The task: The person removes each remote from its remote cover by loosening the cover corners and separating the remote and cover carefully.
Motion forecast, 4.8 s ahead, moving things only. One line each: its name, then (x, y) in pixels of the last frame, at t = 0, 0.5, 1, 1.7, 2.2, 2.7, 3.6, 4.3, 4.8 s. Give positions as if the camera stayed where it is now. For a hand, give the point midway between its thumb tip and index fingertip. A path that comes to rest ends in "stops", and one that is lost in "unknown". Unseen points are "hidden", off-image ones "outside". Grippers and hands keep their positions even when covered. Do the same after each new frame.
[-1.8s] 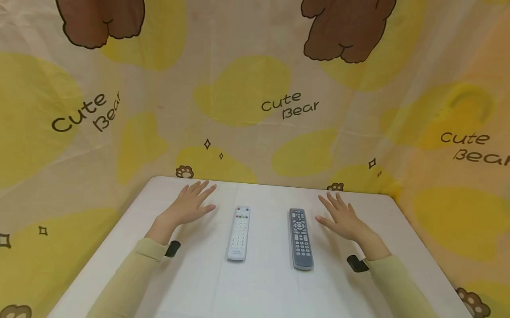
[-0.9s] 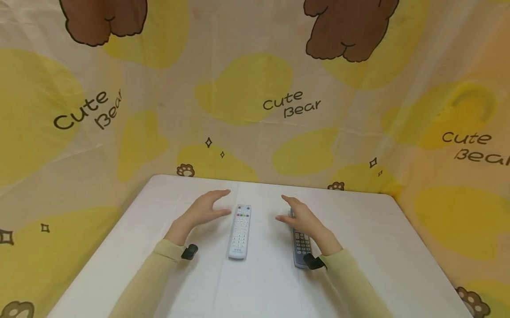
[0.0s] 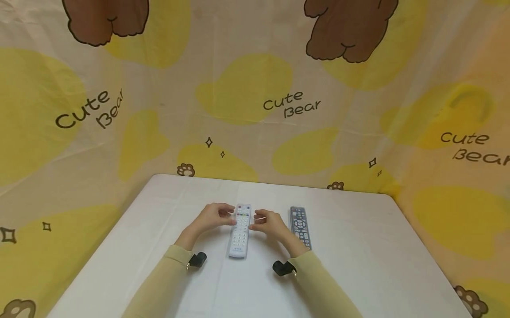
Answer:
white remote control: (241, 231) (240, 231) (240, 231) (240, 219) (243, 208) (243, 200) (246, 206) (245, 213) (244, 217)
translucent silicone remote cover: (240, 234) (240, 234) (240, 234) (240, 221) (243, 211) (243, 203) (245, 210) (244, 216) (243, 221)
left hand: (233, 216) (233, 221) (233, 221) (232, 212) (235, 206) (234, 201) (236, 204) (235, 207) (234, 211)
right hand: (249, 220) (246, 222) (244, 223) (244, 213) (246, 206) (246, 203) (252, 200) (249, 204) (248, 210)

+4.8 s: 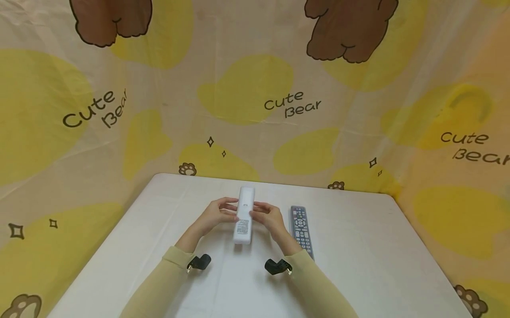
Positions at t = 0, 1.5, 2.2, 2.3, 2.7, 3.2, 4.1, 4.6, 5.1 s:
white remote control: (245, 216) (241, 228) stops
translucent silicone remote cover: (244, 219) (240, 231) stops
left hand: (235, 209) (233, 221) (232, 223) (232, 222) (232, 222) (232, 207) (237, 205) (238, 204) (238, 201)
right hand: (249, 208) (245, 220) (245, 223) (245, 223) (245, 223) (247, 218) (247, 218) (247, 217) (249, 209)

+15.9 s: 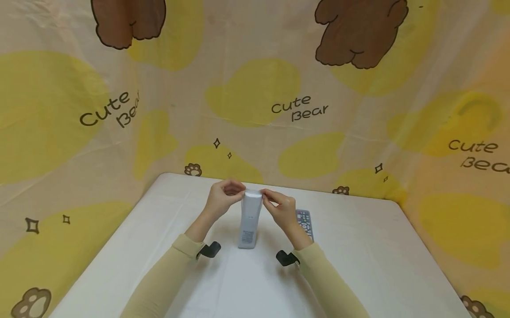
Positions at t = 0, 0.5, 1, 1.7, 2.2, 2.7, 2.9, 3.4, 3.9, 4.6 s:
translucent silicone remote cover: (249, 223) (249, 225) (250, 227) (249, 228) (250, 229) (250, 231) (250, 231) (250, 233) stops
left hand: (241, 191) (240, 194) (241, 196) (241, 203) (241, 205) (240, 210) (240, 212) (239, 217) (238, 221) (238, 224)
right hand: (260, 194) (260, 197) (257, 200) (257, 202) (258, 208) (259, 212) (259, 214) (258, 219) (257, 222) (257, 225)

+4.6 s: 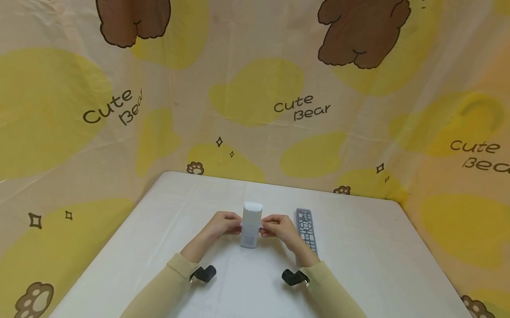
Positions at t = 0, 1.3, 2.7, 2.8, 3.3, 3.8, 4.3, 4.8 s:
left hand: (239, 223) (239, 228) (240, 231) (240, 231) (240, 231) (240, 234) stops
right hand: (259, 224) (258, 230) (258, 232) stops

